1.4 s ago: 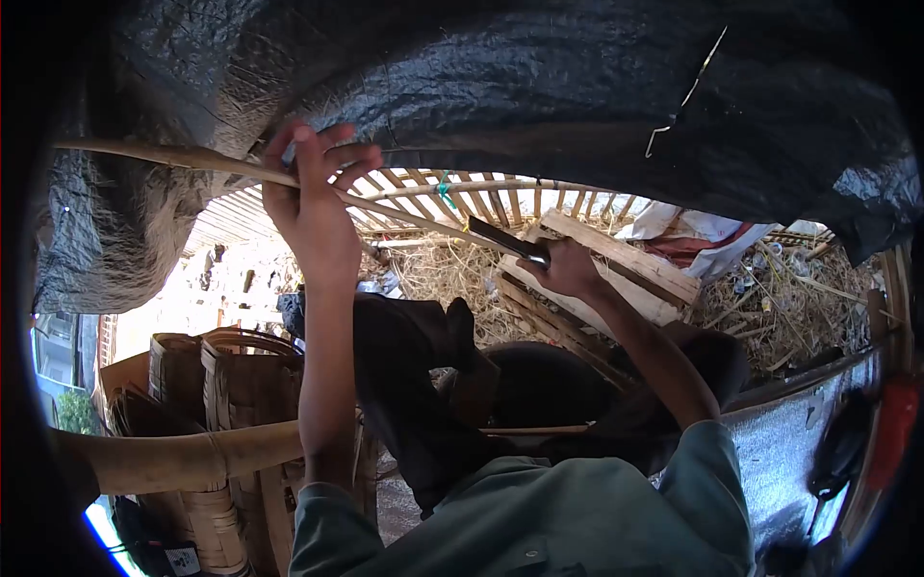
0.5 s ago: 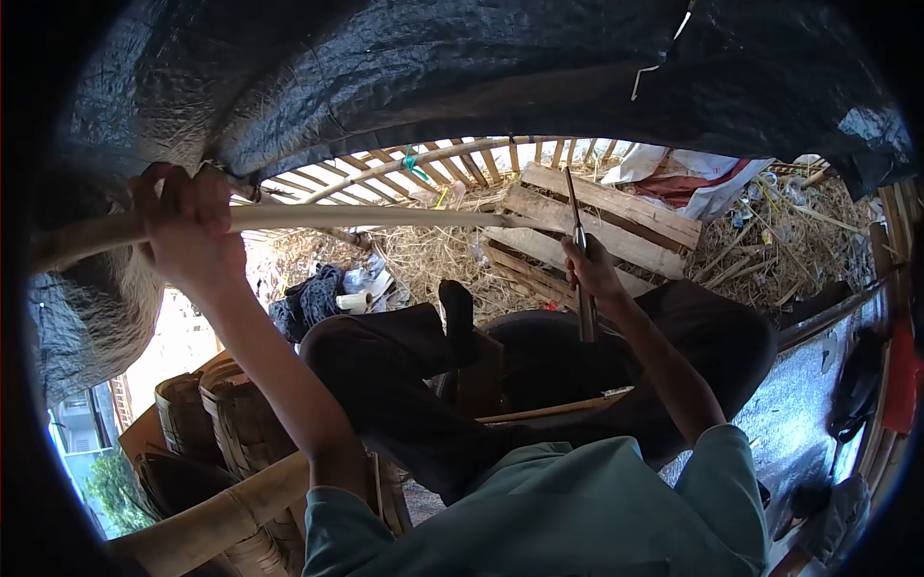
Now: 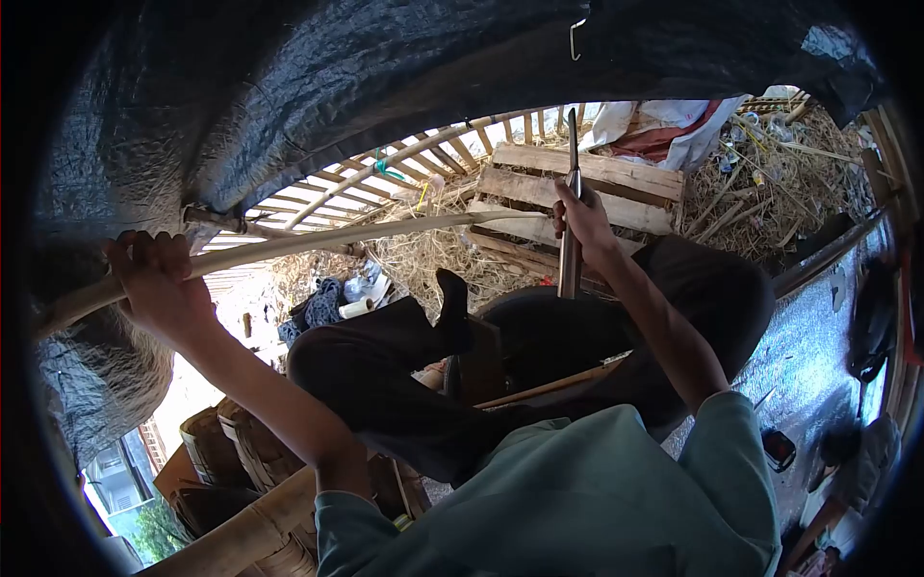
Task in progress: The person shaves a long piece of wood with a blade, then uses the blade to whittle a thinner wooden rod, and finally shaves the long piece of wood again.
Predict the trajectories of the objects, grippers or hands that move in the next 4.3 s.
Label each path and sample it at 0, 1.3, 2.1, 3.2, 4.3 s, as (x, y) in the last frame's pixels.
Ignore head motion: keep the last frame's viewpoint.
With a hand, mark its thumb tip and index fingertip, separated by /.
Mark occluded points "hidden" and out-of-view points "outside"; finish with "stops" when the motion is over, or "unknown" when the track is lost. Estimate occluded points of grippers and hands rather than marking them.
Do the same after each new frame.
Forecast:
long bamboo strip: (253, 252) (227, 277) (239, 272) (300, 267) (309, 263)
knife with metal handle: (575, 180) (485, 281) (481, 265) (479, 249) (522, 248)
left hand: (109, 240)/(134, 236) (184, 306)/(229, 278) (186, 309)/(232, 259) (185, 320)/(239, 275) (187, 298)/(240, 281)
right hand: (556, 182)/(562, 197) (481, 296)/(487, 277) (477, 281)/(489, 272) (478, 270)/(494, 266) (517, 251)/(525, 251)

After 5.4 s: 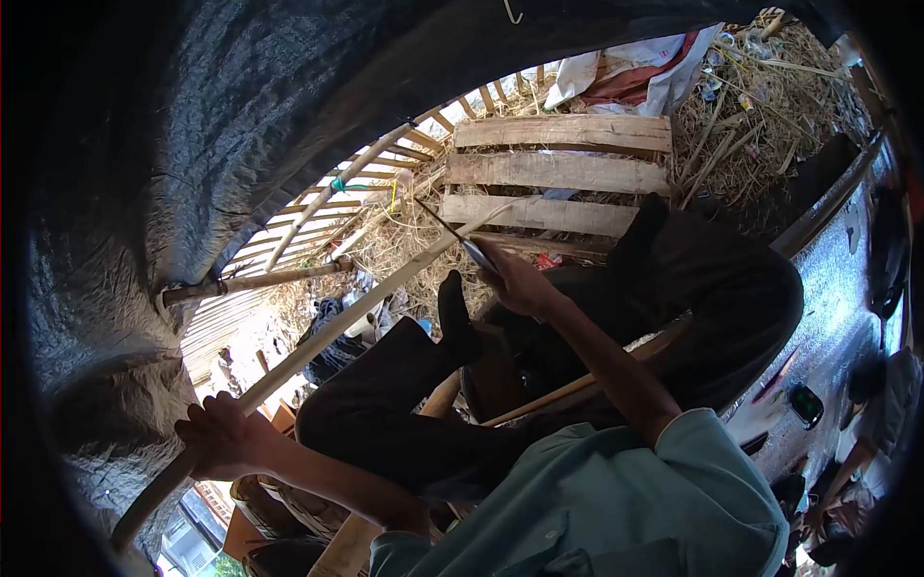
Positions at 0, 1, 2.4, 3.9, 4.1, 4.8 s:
long bamboo strip: (282, 374) (298, 352) (188, 449) (249, 404) stops
knife with metal handle: (468, 245) (514, 227) (471, 253) (426, 287) (412, 291) (505, 266)
left hand: (182, 451)/(206, 440) (176, 443)/(203, 432) (159, 444)/(195, 440) (174, 450)/(208, 437) (180, 452)/(209, 432) (180, 456)/(212, 438)
right hand: (480, 275)/(481, 245) (519, 238)/(531, 234) (477, 284)/(493, 278) (430, 318)/(442, 304) (427, 314)/(441, 300) (505, 282)/(523, 273)

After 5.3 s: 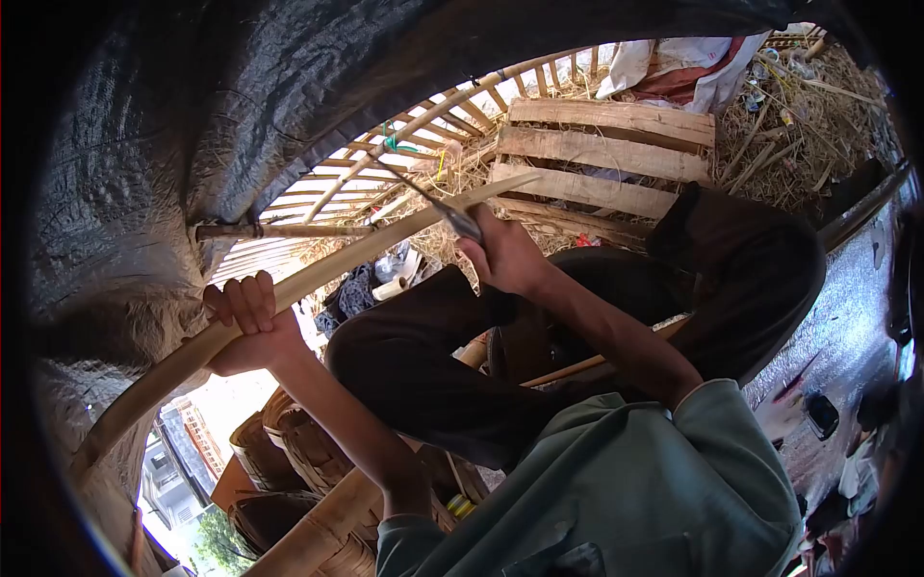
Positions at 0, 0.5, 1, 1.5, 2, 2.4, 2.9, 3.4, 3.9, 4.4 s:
long bamboo strip: (289, 291) (305, 279) (281, 283) (282, 285) (285, 297) (286, 293) (285, 286) (291, 292) (296, 291) (299, 285)
knife with metal handle: (449, 215) (459, 220) (464, 232) (400, 235) (459, 227) (559, 221) (486, 184) (542, 198) (474, 200) (466, 199)
left hand: (181, 336)/(226, 322) (188, 344)/(245, 313) (165, 341)/(215, 303) (167, 351)/(219, 309) (181, 362)/(228, 327) (178, 360)/(228, 320) (171, 347)/(222, 313) (180, 346)/(227, 314) (185, 331)/(232, 307) (185, 334)/(235, 310)
right hand: (461, 241)/(471, 224) (480, 246)/(496, 231) (485, 258)/(503, 247) (440, 262)/(456, 238) (476, 250)/(493, 234) (562, 233)/(570, 229) (501, 207)/(513, 200) (551, 212)/(565, 210) (491, 221)/(504, 217) (487, 222)/(502, 211)

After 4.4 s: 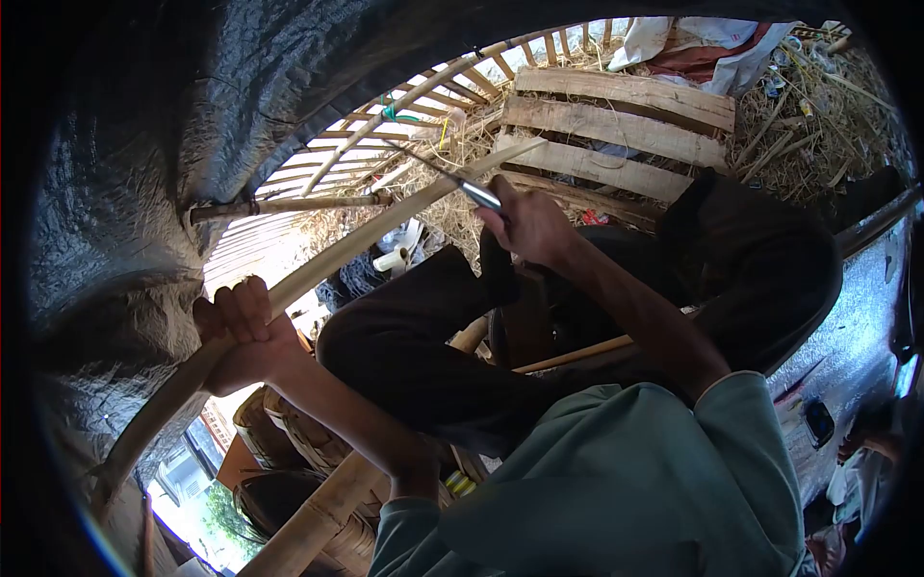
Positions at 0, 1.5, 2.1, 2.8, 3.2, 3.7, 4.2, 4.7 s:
long bamboo strip: (284, 294) (258, 308) (265, 304) (268, 308) stops
knife with metal handle: (465, 185) (469, 204) (524, 205) (489, 203) (478, 201) (407, 231) (532, 216) (535, 214)
left hand: (175, 358)/(221, 329) (157, 379)/(200, 345) (158, 378)/(203, 339) (164, 382)/(207, 339) (169, 382)/(215, 345) (166, 387)/(210, 343) (171, 387)/(218, 350) (169, 381)/(212, 343)
right hand: (487, 210)/(505, 198) (495, 231)/(512, 214) (531, 223)/(548, 217) (501, 215)/(518, 205) (492, 229)/(506, 216) (448, 260)/(467, 225) (536, 230)/(554, 222) (543, 227)/(561, 206)

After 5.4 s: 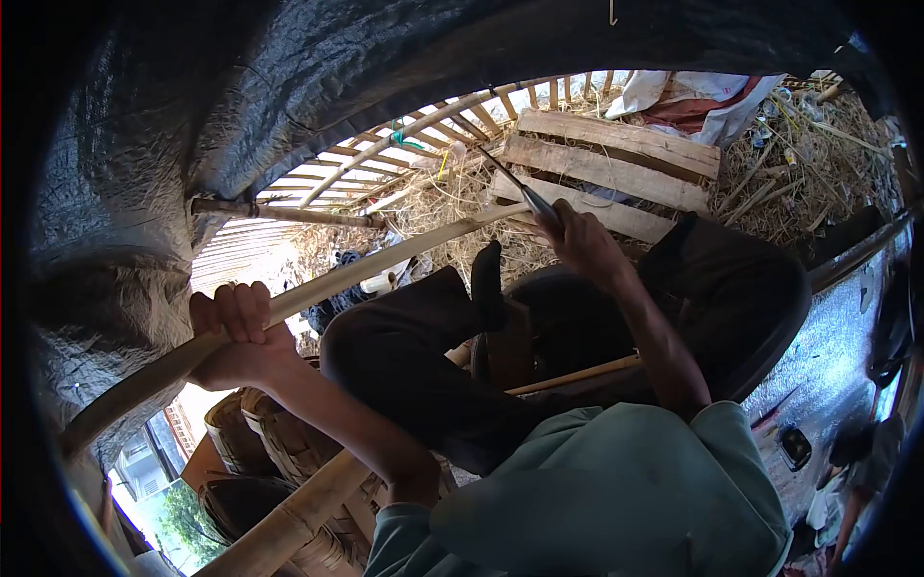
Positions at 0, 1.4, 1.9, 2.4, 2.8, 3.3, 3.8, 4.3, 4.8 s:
long bamboo strip: (284, 304) (154, 343) (259, 355) (298, 317) (301, 329) (308, 329) (314, 328) (314, 307) (316, 293)
knife with metal handle: (527, 193) (569, 161) (559, 170) (588, 145) (582, 153) (570, 162) (568, 167) (546, 226) (481, 232)
left hand: (165, 349)/(215, 327) (244, 310)/(277, 279) (285, 333)/(287, 320) (229, 342)/(245, 330) (212, 393)/(249, 357) (216, 400)/(248, 353) (209, 365)/(255, 358) (189, 322)/(245, 341) (215, 287)/(248, 320)
right hand: (542, 224)/(558, 215) (576, 176)/(579, 181) (567, 193)/(573, 198) (597, 176)/(603, 187) (588, 191)/(597, 191) (580, 192)/(591, 196) (578, 197)/(590, 202) (547, 258)/(557, 263) (492, 281)/(505, 256)

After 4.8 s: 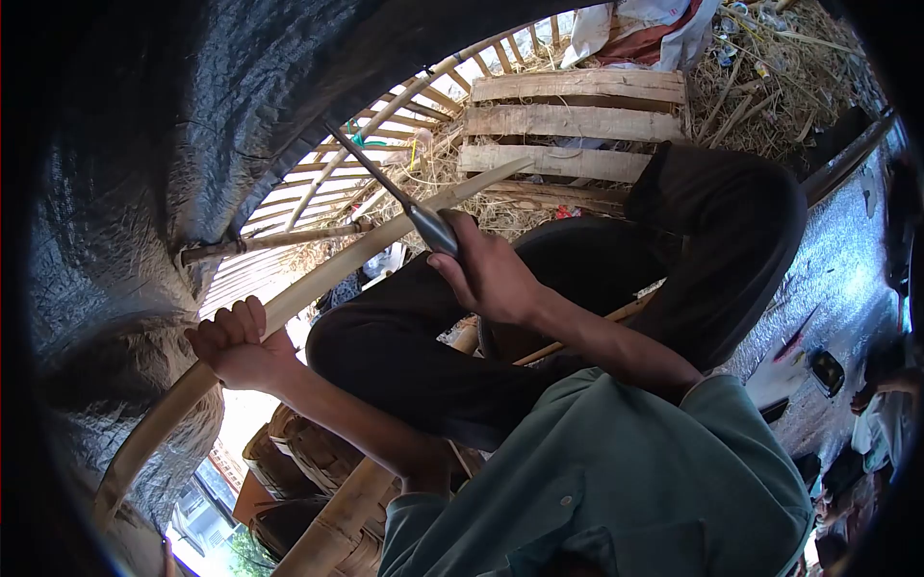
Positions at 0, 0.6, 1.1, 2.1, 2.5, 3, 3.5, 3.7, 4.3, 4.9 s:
knife with metal handle: (414, 211) (439, 214) (478, 210) (489, 208) (472, 195) (483, 193) (491, 220) (473, 222) (523, 223) (496, 210)
left hand: (193, 326)/(224, 348) (204, 328)/(231, 352) (199, 328)/(227, 352) (205, 326)/(234, 351) (206, 323)/(235, 351) (207, 330)/(234, 354) (211, 331)/(238, 358) (210, 333)/(237, 360) stops
right hand: (437, 257)/(446, 228) (461, 246)/(477, 232) (490, 238)/(505, 231) (498, 226)/(508, 218) (486, 225)/(499, 217) (496, 223)/(506, 211) (495, 236)/(503, 226) (480, 242)/(484, 226) (521, 230)/(530, 226) (505, 222)/(511, 220)

